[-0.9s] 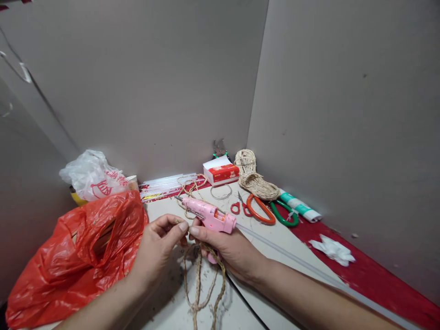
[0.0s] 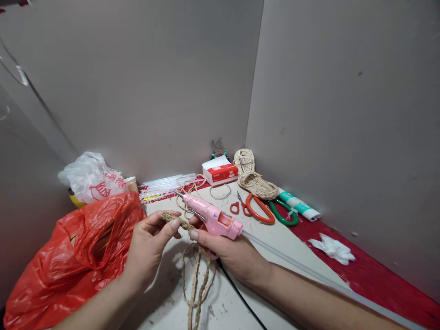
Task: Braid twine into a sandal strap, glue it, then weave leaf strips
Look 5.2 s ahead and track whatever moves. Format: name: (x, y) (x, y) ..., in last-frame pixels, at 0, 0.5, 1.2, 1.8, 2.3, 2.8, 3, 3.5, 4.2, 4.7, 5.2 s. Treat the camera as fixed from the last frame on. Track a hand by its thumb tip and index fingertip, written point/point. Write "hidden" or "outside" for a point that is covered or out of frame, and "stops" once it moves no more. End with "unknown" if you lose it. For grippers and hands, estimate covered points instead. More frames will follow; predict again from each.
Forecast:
pink hot glue gun with glue stick: (213, 217) (212, 220) (216, 218) (217, 217) (217, 211) (207, 227) (207, 230) (207, 230) (200, 239) stops
braided twine piece with loose tail: (177, 221) (175, 221) (165, 214) (172, 216) (160, 205) (161, 203) (162, 203) (162, 201) (150, 202) stops
left hand: (179, 222)/(180, 217) (178, 223)/(179, 217) (176, 221)/(175, 216) (179, 222)/(181, 215) (171, 211)/(173, 208) (161, 206)/(163, 206) (160, 204)/(166, 204) (166, 215)/(169, 199) (159, 212)/(160, 201) stops
right hand: (191, 231)/(190, 226) (191, 233)/(185, 221) (191, 228)/(193, 236) (190, 230)/(191, 230) (197, 216)/(196, 219) (189, 234)/(193, 252) (187, 242)/(192, 248) (189, 241)/(201, 252) (188, 251)/(206, 260) stops

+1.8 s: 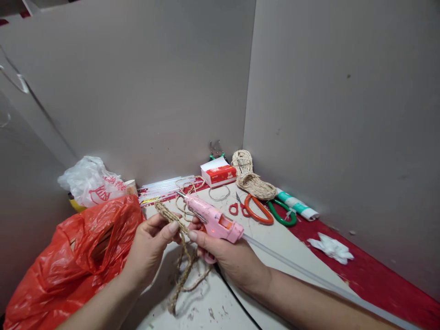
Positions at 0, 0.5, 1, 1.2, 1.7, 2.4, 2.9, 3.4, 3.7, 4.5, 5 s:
pink hot glue gun with glue stick: (214, 219) (215, 212) (205, 229) (205, 232) (205, 232) (199, 241) (198, 245) (200, 244) (202, 242) (200, 245) (203, 224)
braided twine piece with loose tail: (170, 218) (159, 208) (159, 206) (160, 206) (160, 204) (148, 205) (147, 205) (146, 205) (145, 204) (149, 207) (129, 196)
left hand: (177, 225)/(180, 218) (169, 214)/(171, 211) (160, 208)/(162, 209) (159, 207)/(164, 207) (164, 217)/(167, 202) (158, 215)/(159, 204) (161, 215)/(161, 206) (159, 213)/(158, 204) (157, 211)/(157, 203) (163, 214)/(162, 206) (141, 204)/(142, 196)
right hand: (188, 232)/(190, 232) (195, 218)/(195, 221) (187, 236)/(192, 254) (185, 244)/(191, 250) (187, 243)/(200, 254) (187, 253)/(205, 261) (188, 254)/(205, 262) (189, 253)/(206, 261) (190, 255)/(208, 262) (187, 254)/(206, 262) (204, 229)/(211, 234)

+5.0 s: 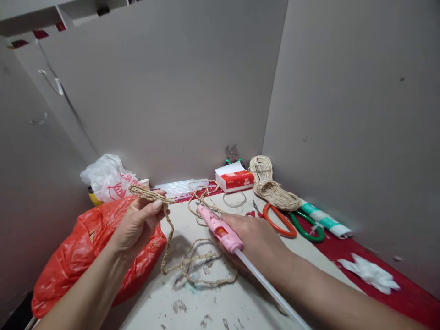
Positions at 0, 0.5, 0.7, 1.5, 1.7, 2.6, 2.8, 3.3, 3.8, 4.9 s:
pink hot glue gun with glue stick: (220, 229) (237, 221) (241, 222) stops
braided twine piece with loose tail: (149, 194) (159, 200) (170, 208) (179, 215) (181, 216) (186, 233) (192, 242) (196, 254) (207, 250) (218, 235)
left hand: (161, 203)/(161, 196) (174, 212)/(173, 204) (184, 220)/(182, 211) (192, 224)/(193, 217) (191, 225)/(193, 218) (194, 243)/(199, 247) (196, 253)/(200, 260) (201, 274)/(201, 272) (197, 229)/(204, 247) (197, 232)/(195, 212)
right hand: (221, 234)/(229, 240) (240, 224)/(244, 219) (200, 242)/(198, 227) (201, 243)/(201, 251) (201, 242)/(202, 248) (209, 257)/(205, 253) (211, 270)/(204, 274) (204, 278)/(192, 263) (214, 255)/(205, 245) (218, 215)/(228, 226)

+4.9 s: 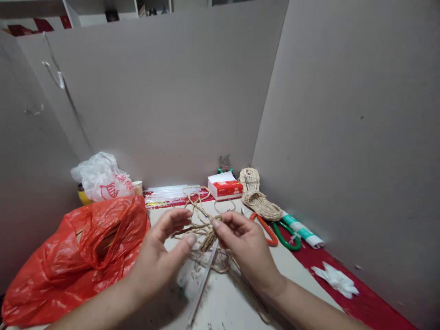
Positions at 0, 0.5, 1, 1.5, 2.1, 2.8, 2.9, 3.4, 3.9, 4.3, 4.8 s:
braided twine piece with loose tail: (210, 238) (195, 238) (193, 239) (187, 238) (190, 239) (195, 253) (194, 253) (196, 255) (196, 248) (196, 243) (192, 246)
woven straw sandal: (262, 205) (262, 205) (262, 195) (238, 179) (248, 189) stops
left hand: (191, 235)/(190, 216) (201, 246)/(204, 233) (203, 246)/(201, 239) (196, 240)/(191, 236) (198, 242)/(195, 235) (194, 238)/(200, 238) (194, 238)/(196, 232) (195, 244)/(200, 235) (199, 256)/(201, 232) (195, 256)/(200, 233) (192, 255)/(200, 233)
right hand: (211, 220)/(220, 231) (219, 203)/(218, 209) (269, 192)/(268, 190) (237, 189)/(235, 177) (230, 196)/(226, 193) (196, 240)/(199, 242) (196, 241)/(199, 245) (196, 241)/(199, 244) (198, 234)/(202, 239) (196, 238)/(199, 238) (200, 245)/(195, 226)

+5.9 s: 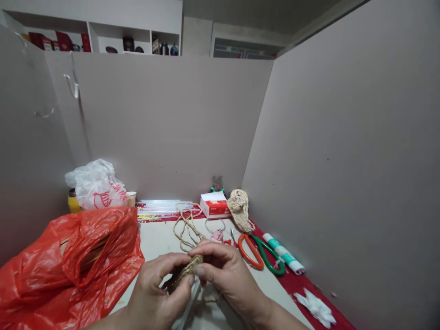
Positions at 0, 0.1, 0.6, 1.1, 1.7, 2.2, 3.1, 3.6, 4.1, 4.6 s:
braided twine piece with loose tail: (184, 272) (188, 267) (194, 259) (198, 260) (195, 253) (197, 260) (189, 257) (191, 256) (193, 259) (194, 266)
left hand: (188, 272)/(196, 264) (192, 277)/(198, 261) (188, 272)/(192, 253) (194, 259)/(200, 268) (195, 257)/(197, 270) (197, 265)/(197, 278) (193, 257)/(190, 262) (198, 262)/(194, 265) (196, 263)/(189, 265) (197, 264)/(198, 278)
right hand: (194, 270)/(192, 256) (196, 263)/(194, 253) (204, 255)/(202, 245) (207, 253)/(203, 244) (198, 262)/(193, 247) (196, 269)/(197, 265) (193, 261)/(191, 254) (195, 259)/(195, 251) (197, 256)/(196, 254) (197, 262)/(191, 259)

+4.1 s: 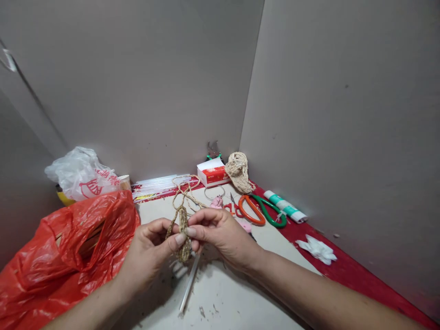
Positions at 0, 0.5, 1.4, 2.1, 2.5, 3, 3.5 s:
pink hot glue gun with glue stick: (218, 204) (218, 204) hidden (211, 215) (233, 194) (227, 207) (242, 207)
braided twine piece with loose tail: (184, 234) (187, 241) (183, 230) (146, 210) (148, 250) (200, 272) (208, 242)
left hand: (187, 238)/(181, 241) (189, 238)/(193, 250) (181, 235)/(180, 239) (143, 216)/(148, 211) (132, 244)/(142, 252) (156, 271)/(171, 266) (203, 243)/(202, 246)
right hand: (187, 230)/(189, 228) (188, 237)/(184, 234) (185, 228)/(181, 228) (232, 225)/(217, 209) (240, 211)/(238, 189) (204, 220)/(208, 236) (217, 212)/(219, 228)

